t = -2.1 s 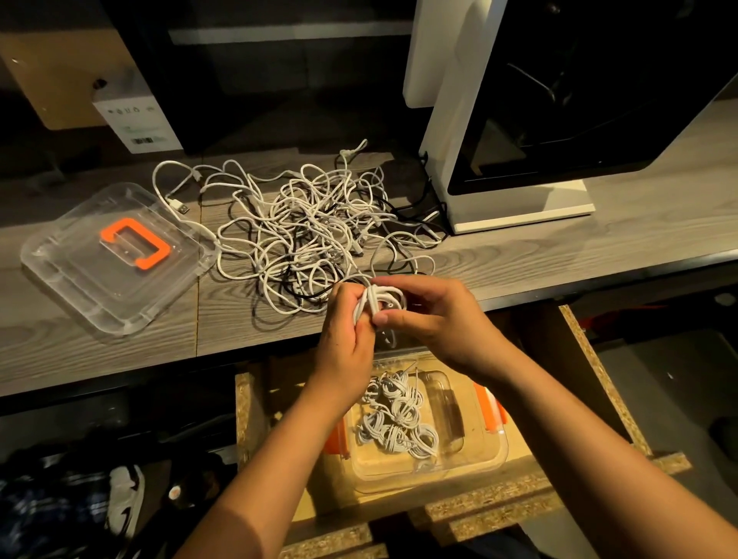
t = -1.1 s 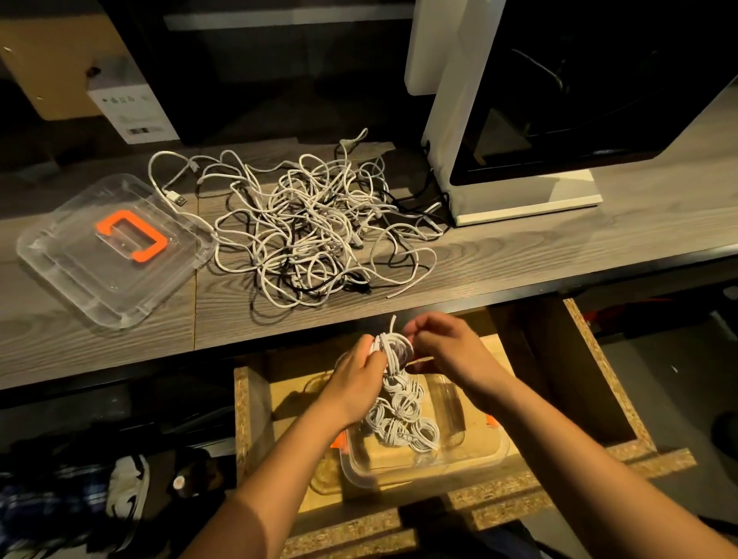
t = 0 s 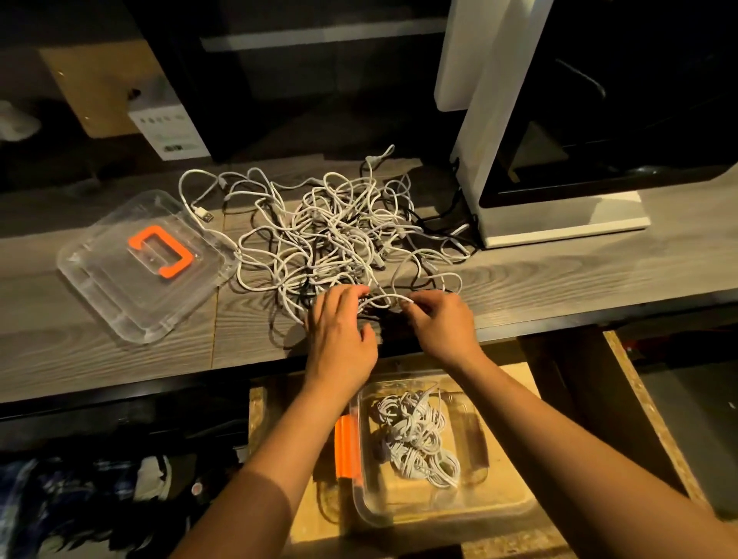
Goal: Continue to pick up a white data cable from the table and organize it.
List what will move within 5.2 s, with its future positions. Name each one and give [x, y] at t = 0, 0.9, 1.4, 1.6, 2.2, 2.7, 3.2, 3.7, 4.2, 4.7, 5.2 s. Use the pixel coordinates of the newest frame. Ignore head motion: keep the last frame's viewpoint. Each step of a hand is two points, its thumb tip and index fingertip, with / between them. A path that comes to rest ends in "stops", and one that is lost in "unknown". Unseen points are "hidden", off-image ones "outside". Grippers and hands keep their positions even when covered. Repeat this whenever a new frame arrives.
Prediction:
white data cable: [398, 299] [445, 303] [446, 305] [447, 272] [412, 300] [431, 267] [417, 272] [424, 278] [419, 242] [446, 273] [422, 261]
left hand: [361, 323]/[365, 287] [464, 285]/[450, 284] [411, 278]/[424, 264] [400, 287]/[414, 260] [397, 265]/[393, 259] [397, 297]/[416, 247] [391, 262]/[393, 243] [378, 251]/[385, 232] [415, 240]/[417, 239] [393, 242]/[398, 226] [399, 261]/[392, 231]
right hand: [402, 299]/[397, 294] [445, 310]/[428, 313] [451, 320]/[464, 315] [448, 271]/[449, 288] [416, 311]/[427, 283] [425, 271]/[424, 275] [414, 270]/[395, 284] [416, 285]/[427, 255] [411, 240]/[403, 256] [411, 279]/[422, 249] [419, 240]/[412, 269]

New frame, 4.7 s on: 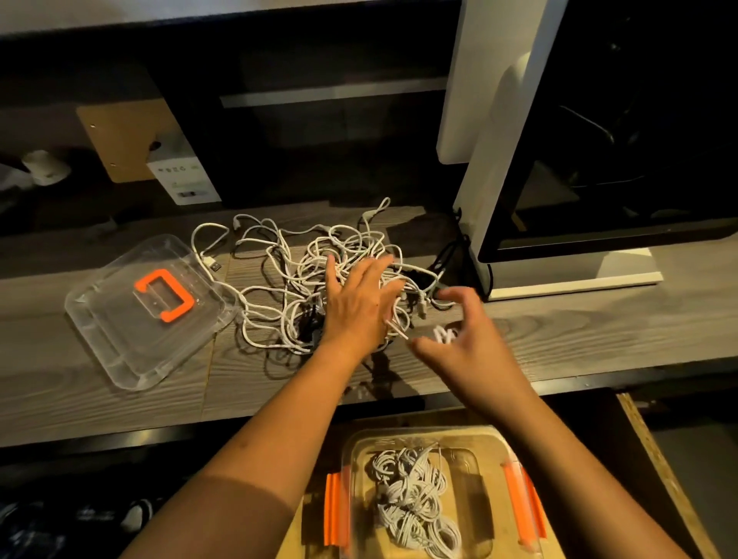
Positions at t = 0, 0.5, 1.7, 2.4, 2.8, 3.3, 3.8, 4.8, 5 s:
white data cable: [441, 334] [414, 324] [467, 371] [469, 381] [438, 389] [425, 388] [405, 379] [407, 384] [409, 383]
left hand: [391, 294]/[397, 277] [397, 313]/[391, 282] [451, 391]/[456, 403] [426, 369]/[450, 363] [361, 299]/[383, 322] [350, 298]/[370, 288] [323, 299]/[339, 287] [380, 292]/[409, 279] [390, 307]/[406, 304]
right hand: [405, 340]/[417, 308] [412, 301]/[403, 333] [476, 372]/[477, 366] [475, 369]/[468, 366] [397, 410]/[391, 419] [401, 436]/[372, 413] [417, 402]/[388, 368] [397, 395]/[381, 415] [376, 429]/[373, 452]

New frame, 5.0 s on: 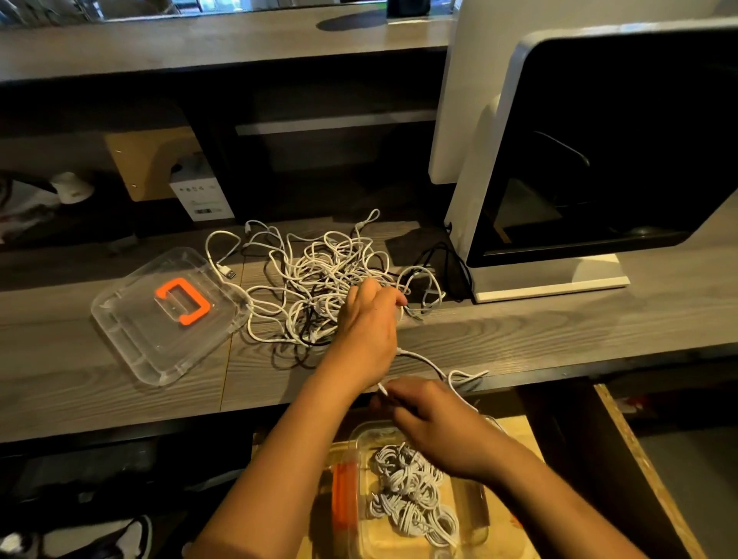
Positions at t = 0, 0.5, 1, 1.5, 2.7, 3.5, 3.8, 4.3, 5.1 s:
white data cable: [408, 364] [434, 356] [412, 359] [409, 374] [391, 388] [407, 327] [403, 371] [435, 328] [416, 362]
left hand: [391, 301]/[404, 299] [426, 364]/[435, 340] [389, 277]/[408, 283] [404, 323]/[394, 347] [382, 304]/[371, 316] [418, 300]/[428, 265] [419, 290]/[419, 295] [419, 356]/[407, 338] [410, 313]/[386, 321]
right hand: [381, 402]/[379, 420] [453, 304]/[443, 306] [376, 375]/[377, 392] [417, 373]/[413, 378] [408, 404]/[421, 428] [430, 341]/[419, 366] [391, 390]/[390, 406] [456, 317]/[450, 317] [429, 360]/[439, 376]

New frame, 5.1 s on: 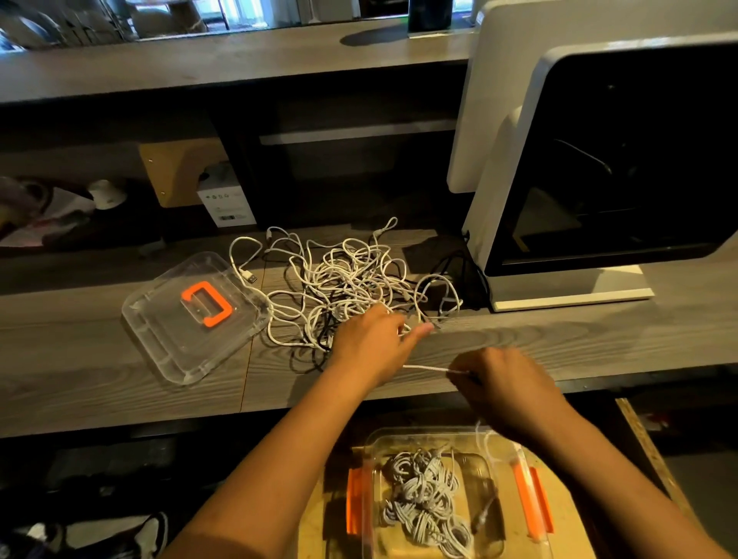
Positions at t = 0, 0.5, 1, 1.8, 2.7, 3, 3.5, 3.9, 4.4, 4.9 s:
white data cable: [434, 369] [455, 343] [414, 370] [450, 347] [410, 377] [445, 345] [384, 324] [406, 374] [434, 348] [409, 354]
left hand: [428, 320]/[404, 327] [443, 352]/[464, 338] [413, 276]/[410, 287] [428, 372]/[446, 355] [399, 300]/[392, 301] [441, 375]/[424, 341] [385, 289]/[401, 282] [410, 292]/[413, 301] [436, 362]/[454, 321] [414, 300]/[421, 306]
right hand: [447, 367]/[456, 384] [507, 343]/[504, 349] [408, 389]/[401, 400] [504, 323]/[492, 319] [423, 390]/[418, 400] [461, 335]/[460, 350] [449, 376]/[449, 388] [396, 391]/[406, 426] [459, 330]/[455, 343] [401, 387]/[394, 398]

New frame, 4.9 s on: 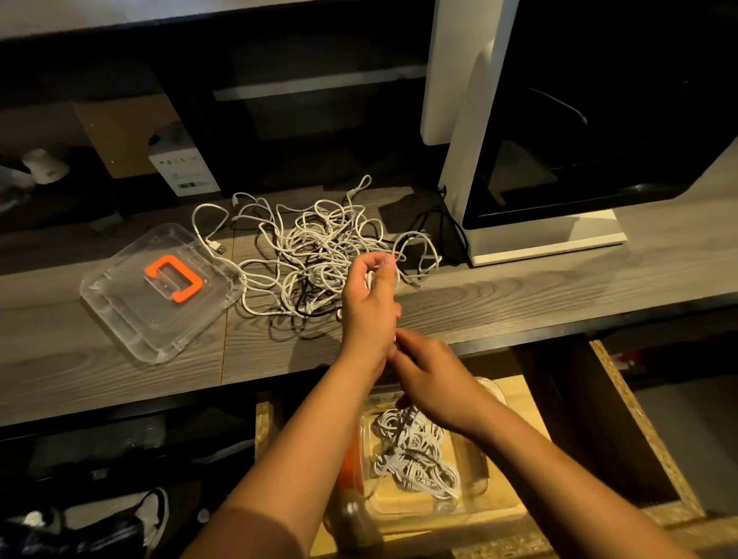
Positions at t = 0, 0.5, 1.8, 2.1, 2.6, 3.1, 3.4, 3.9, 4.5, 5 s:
white data cable: [387, 311] [398, 350] [410, 297] [405, 338] [438, 353] [366, 307] [387, 349] [451, 377] [378, 322] [402, 340]
left hand: [389, 255]/[398, 262] [400, 279]/[451, 317] [403, 280]/[396, 290] [396, 324]/[388, 321] [430, 337]/[440, 345] [348, 304]/[352, 303] [403, 355]/[408, 343] [436, 365]/[442, 374] [366, 326]/[378, 317] [390, 351]/[396, 345]
right hand: [381, 345]/[375, 357] [389, 346]/[398, 332] [392, 355]/[391, 368] [403, 337]/[409, 341] [426, 319]/[428, 329] [404, 367]/[387, 342] [417, 358]/[379, 351] [435, 290]/[424, 311] [418, 356]/[399, 347] [419, 329]/[415, 333]

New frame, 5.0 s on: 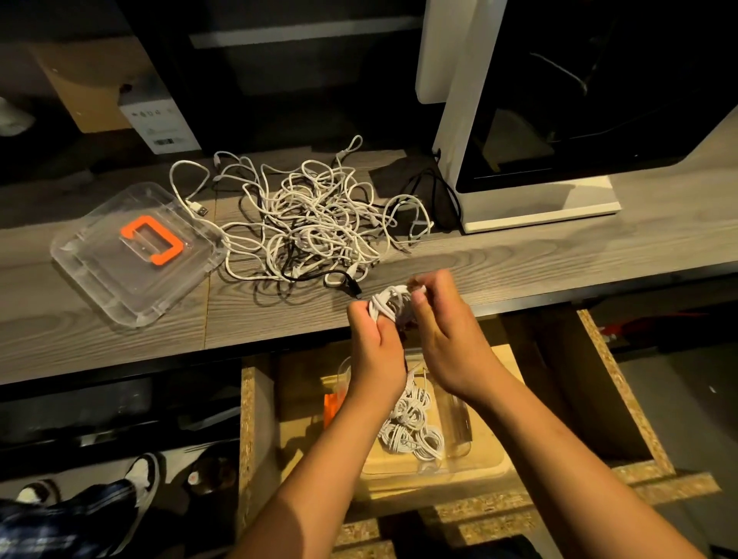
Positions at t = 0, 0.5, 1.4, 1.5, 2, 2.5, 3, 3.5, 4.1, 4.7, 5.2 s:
white data cable: [390, 303] [391, 300] [393, 294] [396, 293] [398, 291] [409, 280] [407, 279] [404, 285] [399, 299] [407, 321] [413, 301]
left hand: [377, 314]/[383, 308] [378, 311]/[381, 302] [382, 307]/[381, 293] [385, 304]/[384, 290] [381, 301]/[390, 287] [395, 286]/[405, 267] [398, 289]/[403, 265] [386, 297]/[399, 268] [393, 299]/[403, 289] [411, 324]/[431, 313] [415, 303]/[432, 288]
right hand: [407, 291]/[403, 295] [404, 319]/[398, 317] [401, 311]/[398, 308] [403, 306]/[401, 304] [401, 305]/[420, 285] [401, 301]/[413, 267] [406, 285]/[412, 258] [401, 290]/[410, 269] [423, 291]/[395, 286] [430, 327]/[424, 319] [416, 289]/[395, 292]

